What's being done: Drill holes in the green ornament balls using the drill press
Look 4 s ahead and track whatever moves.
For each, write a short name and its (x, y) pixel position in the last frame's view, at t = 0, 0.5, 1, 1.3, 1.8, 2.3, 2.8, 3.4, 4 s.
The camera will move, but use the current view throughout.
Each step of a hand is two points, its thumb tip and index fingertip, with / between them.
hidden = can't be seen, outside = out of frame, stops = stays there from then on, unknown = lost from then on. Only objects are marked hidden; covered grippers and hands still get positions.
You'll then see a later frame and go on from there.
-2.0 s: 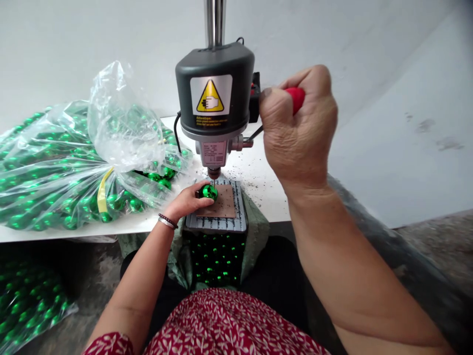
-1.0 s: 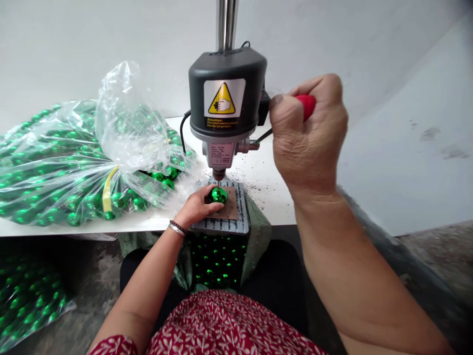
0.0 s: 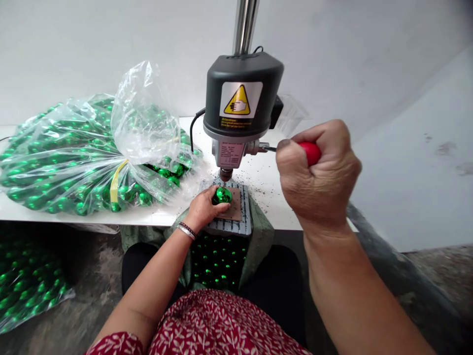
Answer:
drill press lever with red knob: (308, 153) (299, 170) (282, 195) (317, 97) (317, 90) stops
green ornament ball: (223, 196) (223, 197) (223, 197) (222, 197) (220, 268) hidden hidden hidden hidden
green ornament ball: hidden hidden hidden hidden hidden (185, 181) (208, 196) (217, 191) (222, 196)
left hand: (227, 204)/(222, 191) (227, 205)/(222, 191) (228, 205)/(222, 191) (227, 207)/(224, 192) (192, 191)/(198, 184) (189, 189)/(185, 174) (213, 200)/(209, 189) (222, 193)/(219, 187) (225, 204)/(220, 188)
right hand: (288, 142)/(292, 151) (282, 158)/(283, 167) (269, 184)/(272, 184) (290, 98)/(295, 114) (291, 85)/(297, 98) (287, 84)/(296, 99) (290, 82)/(297, 100) (290, 81)/(302, 97) (288, 83)/(302, 98)

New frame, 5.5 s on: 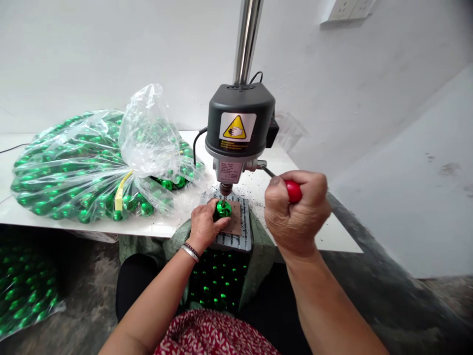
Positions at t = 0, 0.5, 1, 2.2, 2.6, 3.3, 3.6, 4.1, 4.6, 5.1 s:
drill press lever with red knob: (292, 190) (292, 197) (309, 134) (307, 136) (306, 134) (300, 109) (301, 108) (310, 127) (306, 174) (301, 188)
green ornament ball: (223, 210) (224, 211) (225, 238) hidden hidden hidden hidden hidden hidden hidden
green ornament ball: hidden hidden hidden (203, 211) (212, 213) (217, 206) (222, 210) stops
left hand: (226, 218)/(220, 202) (227, 219)/(221, 204) (221, 241)/(222, 222) (205, 216)/(205, 202) (218, 222)/(215, 206) (221, 210)/(218, 202) (224, 218)/(219, 200) stops
right hand: (276, 180)/(278, 182) (273, 182)/(276, 183) (283, 123)/(290, 136) (281, 122)/(290, 134) (285, 120)/(293, 133) (286, 97)/(301, 117) (284, 99)/(300, 118) (286, 116)/(295, 131) (284, 164)/(287, 172) (279, 175)/(281, 182)

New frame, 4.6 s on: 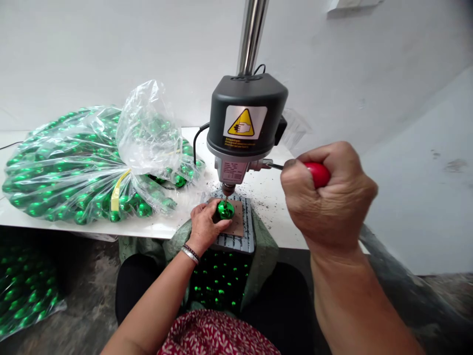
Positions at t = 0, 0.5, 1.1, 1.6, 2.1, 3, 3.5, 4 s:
drill press lever with red knob: (317, 175) (310, 190) (295, 213) (321, 123) (320, 128) (325, 125) (317, 107) (305, 111)
green ornament ball: (225, 210) (226, 211) (226, 212) (219, 225) hidden hidden hidden hidden
green ornament ball: hidden hidden hidden hidden hidden (206, 216) (245, 250) hidden
left hand: (228, 221)/(222, 202) (228, 221)/(222, 201) (228, 221)/(222, 203) (223, 238)/(219, 217) (178, 185)/(182, 181) (208, 225)/(207, 205) (250, 251)/(254, 244) (248, 257)/(247, 238)
right hand: (295, 164)/(298, 172) (288, 177)/(291, 184) (279, 198)/(279, 200) (295, 115)/(301, 128) (290, 115)/(300, 129) (297, 118)/(301, 125) (288, 93)/(294, 113) (214, 288)/(204, 257)

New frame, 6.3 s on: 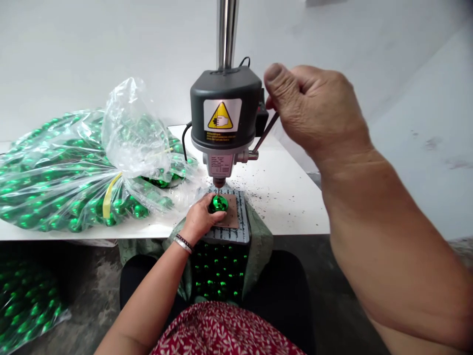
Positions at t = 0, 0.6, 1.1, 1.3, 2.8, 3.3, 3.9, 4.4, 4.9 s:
drill press lever with red knob: (285, 102) (301, 153) (293, 175) (290, 180) (296, 125) (297, 126) (295, 129) (293, 106) (293, 102)
green ornament ball: hidden hidden hidden hidden hidden (173, 181) (194, 215) (202, 213) (208, 204)
left hand: (224, 213)/(220, 196) (224, 213)/(220, 196) (224, 213)/(220, 198) (224, 213)/(220, 198) (163, 181)/(166, 177) (174, 187)/(176, 175) (188, 211)/(195, 202) (196, 215)/(199, 206) (214, 208)/(209, 197)
right hand: (267, 66)/(270, 110) (276, 136)/(279, 154) (271, 161)/(271, 171) (269, 168)/(268, 174) (270, 104)/(274, 122) (271, 104)/(276, 122) (275, 111)/(278, 131) (275, 92)/(282, 114) (274, 91)/(288, 110)

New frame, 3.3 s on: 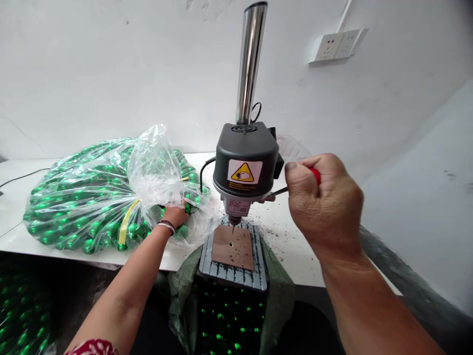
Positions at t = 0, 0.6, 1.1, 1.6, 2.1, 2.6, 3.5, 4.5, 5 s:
drill press lever with red knob: (314, 176) (314, 183) (311, 161) (312, 158) (313, 158) (314, 159) (313, 158) (314, 217) (313, 227)
green ornament ball: (186, 208) (207, 250) (215, 249) (221, 238) (229, 239) (228, 236) (233, 239) stops
left hand: (186, 214)/(189, 201) (202, 246)/(208, 235) (210, 251)/(212, 240) (227, 244)/(222, 230) (234, 250)/(230, 228) (234, 245)/(229, 227) (236, 253)/(234, 229) stops
right hand: (289, 163)/(294, 175) (294, 169)/(297, 184) (292, 149)/(300, 169) (290, 148)/(305, 167) (291, 149)/(305, 167) (293, 149)/(306, 167) (292, 149)/(304, 167) (290, 203)/(295, 212) (289, 212)/(291, 216)

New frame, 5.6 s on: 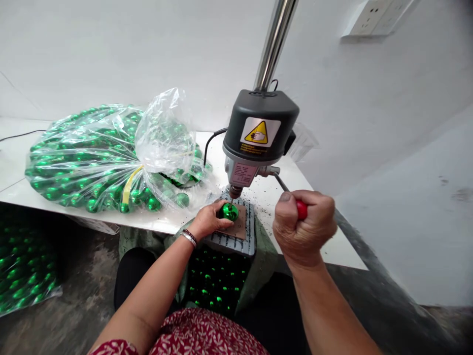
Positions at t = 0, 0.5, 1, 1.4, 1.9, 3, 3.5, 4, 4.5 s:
drill press lever with red knob: (301, 210) (329, 138) (332, 139) (331, 139) (330, 141) (329, 140) (328, 141) (329, 145) (320, 182)
green ornament ball: hidden hidden hidden (181, 202) (206, 205) (224, 210) (224, 207) (229, 211) (229, 212)
left hand: (231, 224)/(231, 204) (229, 229)/(230, 210) (185, 190)/(191, 186) (183, 208)/(181, 201) (203, 202)/(207, 196) (229, 216)/(226, 201) (228, 214)/(225, 202) (232, 222)/(232, 203) (231, 223)/(230, 202)
right hand: (281, 201)/(284, 200) (305, 127)/(311, 143) (306, 129)/(308, 139) (308, 128)/(309, 141) (304, 129)/(310, 143) (305, 128)/(310, 140) (308, 124)/(309, 141) (311, 129)/(309, 144) (299, 167)/(305, 176)

